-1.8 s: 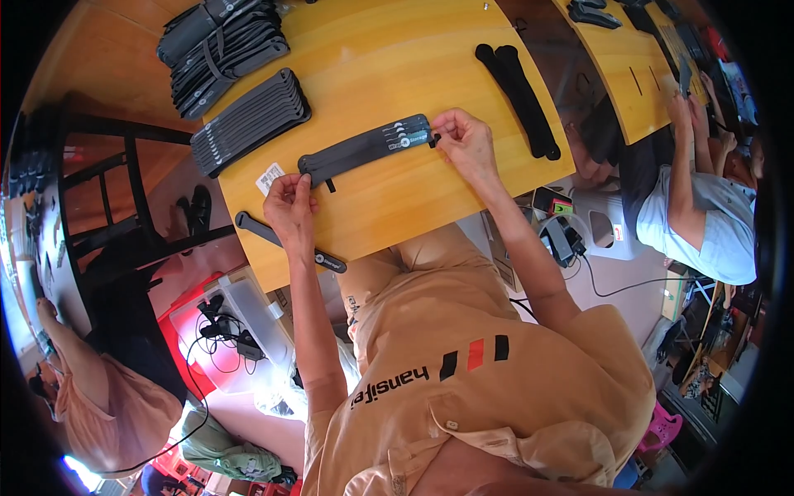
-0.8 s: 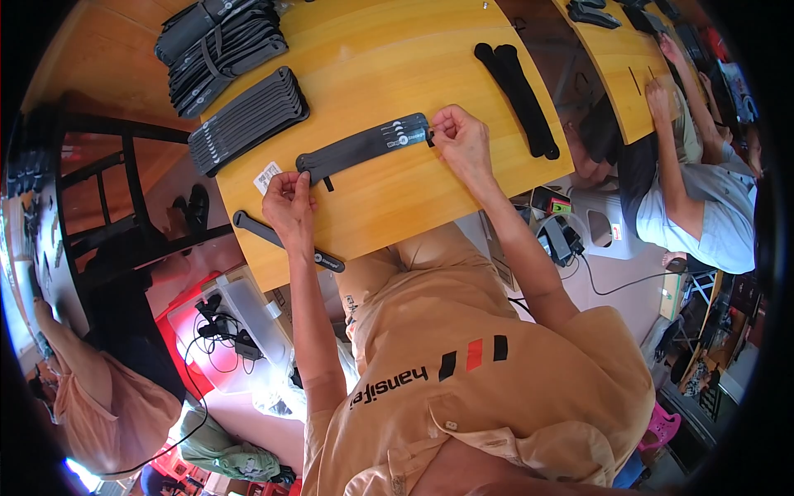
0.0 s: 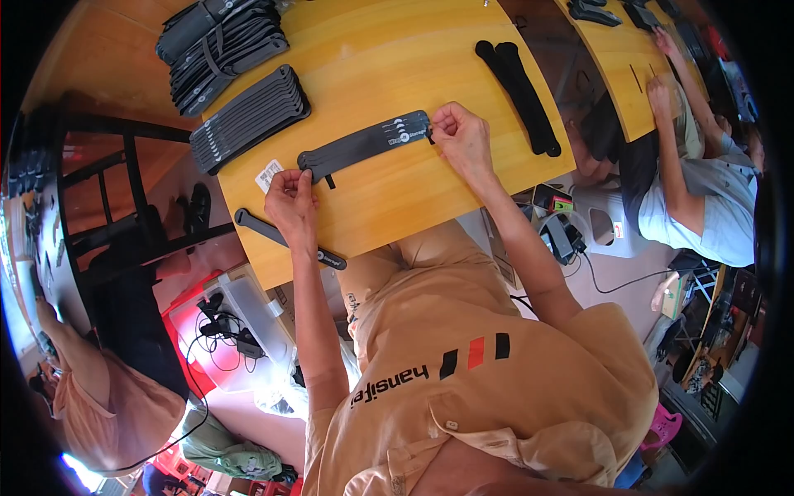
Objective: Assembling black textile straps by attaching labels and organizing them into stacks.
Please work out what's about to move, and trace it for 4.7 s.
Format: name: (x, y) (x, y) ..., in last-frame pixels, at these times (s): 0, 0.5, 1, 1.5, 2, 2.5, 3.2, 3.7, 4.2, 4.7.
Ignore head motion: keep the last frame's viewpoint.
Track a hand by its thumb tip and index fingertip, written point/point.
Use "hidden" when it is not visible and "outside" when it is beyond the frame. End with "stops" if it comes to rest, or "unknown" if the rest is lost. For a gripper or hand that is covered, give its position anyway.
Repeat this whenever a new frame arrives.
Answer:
thin bunch of black straps: (285, 238) (285, 238) (285, 238) (285, 238) (285, 238) (285, 238) (285, 238) (296, 238) (297, 263) (305, 258)
left hand: (306, 170)/(304, 177) (305, 170)/(304, 176) (305, 168)/(303, 176) (304, 168)/(299, 176) (306, 168)/(292, 163) (398, 179)/(370, 139) (314, 188)/(267, 175) (306, 278)/(316, 266) (345, 268)/(354, 255) (361, 266)/(363, 252)
right hand: (434, 128)/(436, 123) (432, 128)/(435, 123) (433, 125)/(434, 122) (431, 126)/(433, 121) (450, 127)/(447, 119) (411, 163)/(405, 137) (394, 188)/(391, 149) (343, 259)/(336, 239) (388, 276)/(378, 271) (398, 276)/(386, 279)

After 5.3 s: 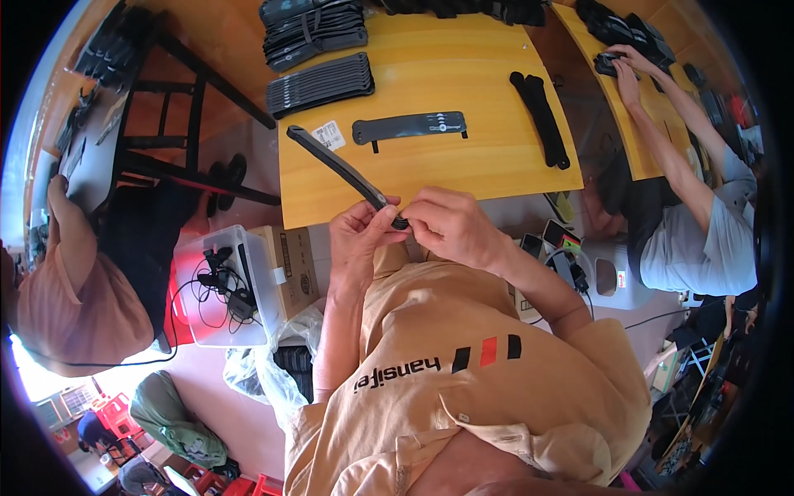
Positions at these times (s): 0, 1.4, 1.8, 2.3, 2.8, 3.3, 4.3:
black strap with white logo: hidden hidden (475, 179) (600, 107) (535, 102) (499, 186) (412, 142)
thin bunch of black straps: (345, 171) (419, 209) (404, 225) (274, 236) (326, 189) (321, 179) (321, 179)
left hand: (390, 205)/(396, 201) (407, 244)/(407, 277) (340, 266)/(336, 298) (232, 294)/(239, 317) (340, 227)/(362, 229) (422, 198)/(407, 163) (359, 147)/(357, 150)
right hand: (418, 219)/(412, 216) (416, 259)/(431, 251) (523, 145)/(516, 155) (634, 66)/(627, 75) (586, 86)/(576, 77) (497, 182)/(490, 173) (466, 137)/(466, 135)

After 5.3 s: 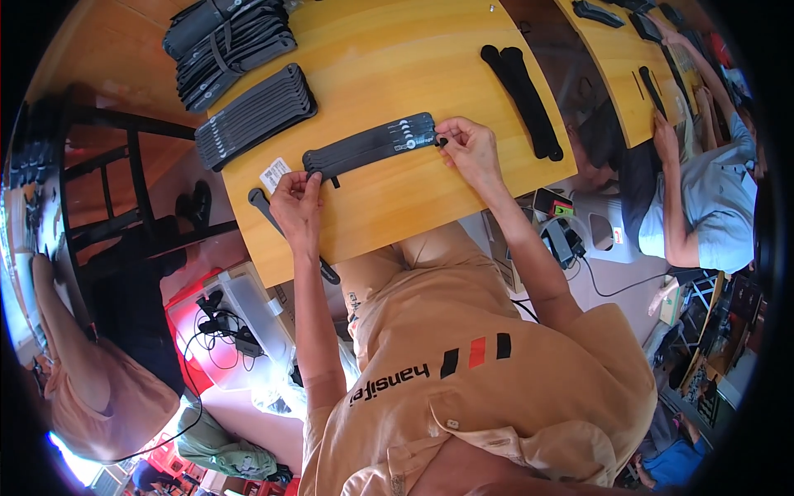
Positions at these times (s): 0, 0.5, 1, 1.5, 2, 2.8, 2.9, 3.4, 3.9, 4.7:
thin bunch of black straps: (283, 229) (283, 229) (283, 229) (283, 229) (283, 229) (283, 229) (283, 229) (283, 229) (283, 229) (296, 254)
left hand: (316, 174)/(312, 178) (316, 173)/(311, 178) (316, 173)/(310, 178) (316, 172)/(311, 176) (316, 172)/(311, 176) (317, 170)/(305, 176) (316, 169)/(304, 176) (304, 178)/(289, 169) (344, 179)/(309, 146) (313, 273)/(327, 261)

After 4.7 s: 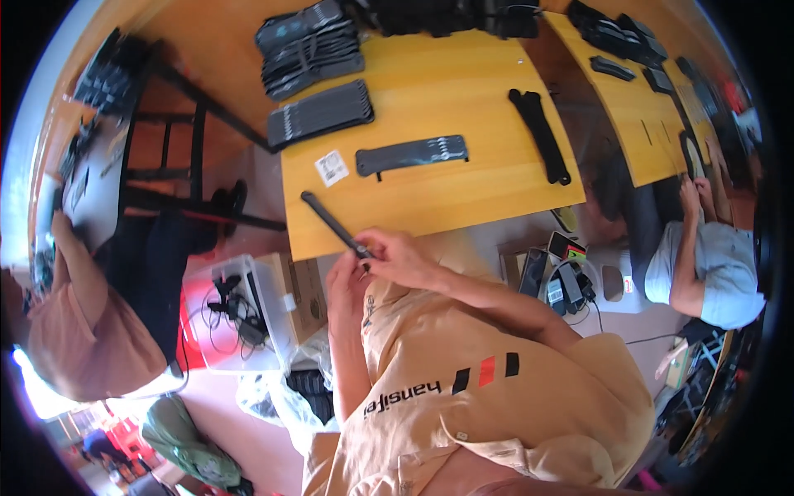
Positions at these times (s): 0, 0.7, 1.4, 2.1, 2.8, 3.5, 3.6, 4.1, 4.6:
black strap with white logo: hidden hidden hidden hidden hidden (599, 113) (617, 129) (558, 114) (471, 235)
thin bunch of black straps: (335, 226) (340, 215) (341, 211) (359, 216) (383, 225) (289, 284) (278, 276) (332, 210) (328, 206)
left hand: (344, 251)/(358, 245) (378, 238)/(379, 232) (389, 236)/(384, 228) (398, 272)/(395, 285) (392, 295)/(405, 305) (257, 345)/(267, 355) (256, 334)/(266, 343) (348, 243)/(372, 253) (454, 255)/(444, 218)
right hand: (367, 260)/(358, 237) (413, 260)/(407, 253) (416, 254)/(412, 249) (410, 269)/(405, 268) (404, 306)/(415, 293) (643, 101)/(635, 108) (659, 100)/(652, 115) (615, 133)/(611, 124) (490, 229)/(480, 220)

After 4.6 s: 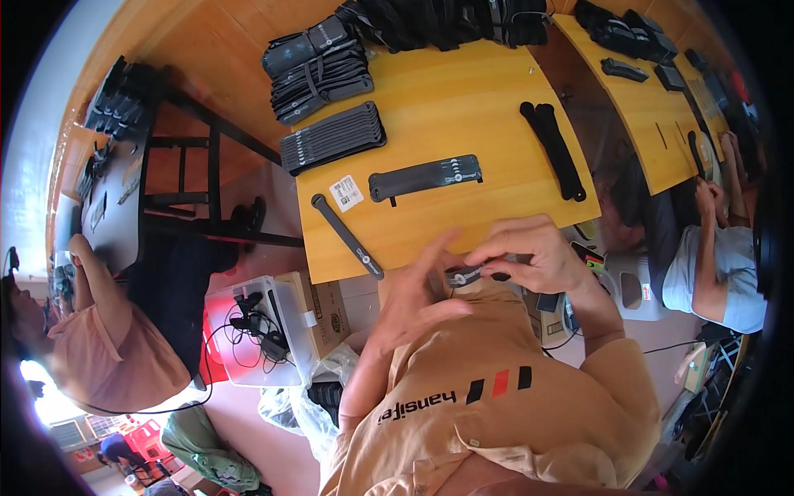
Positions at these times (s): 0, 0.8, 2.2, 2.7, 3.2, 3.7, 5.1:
black strap with white logo: (478, 269) (426, 196) (428, 188) stops
left hand: (462, 287)/(453, 250) (380, 208)/(379, 209) unknown
right hand: (496, 262)/(485, 255) (481, 187)/(481, 183) (486, 183)/(487, 172) stops

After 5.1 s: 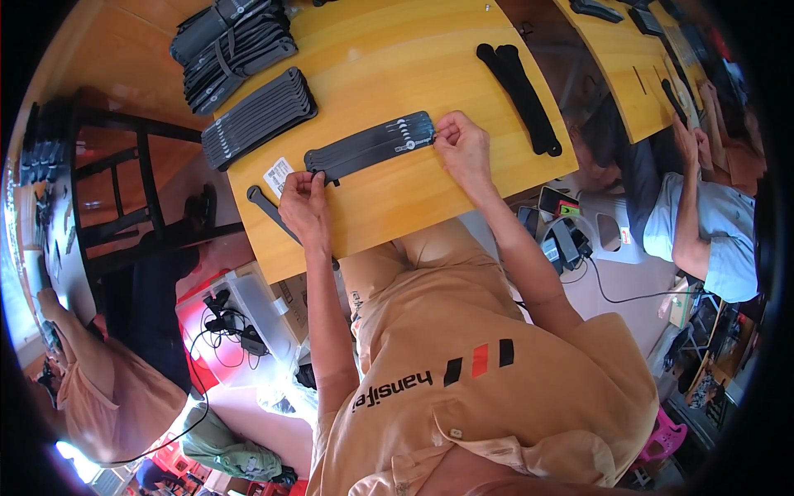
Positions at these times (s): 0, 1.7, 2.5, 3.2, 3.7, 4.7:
thin bunch of black straps: (287, 226) (287, 226) (293, 239) (298, 237) (298, 238) (328, 232)
left hand: (319, 175)/(311, 181) (304, 185)/(264, 172) (334, 260)/(343, 250) (352, 260)/(353, 251) (358, 259)/(357, 250) (377, 292)/(378, 312)
right hand: (439, 136)/(439, 127) (420, 163)/(424, 130) (360, 268)/(352, 259) (385, 274)/(374, 272) (386, 274)/(383, 272) (391, 292)/(391, 290)

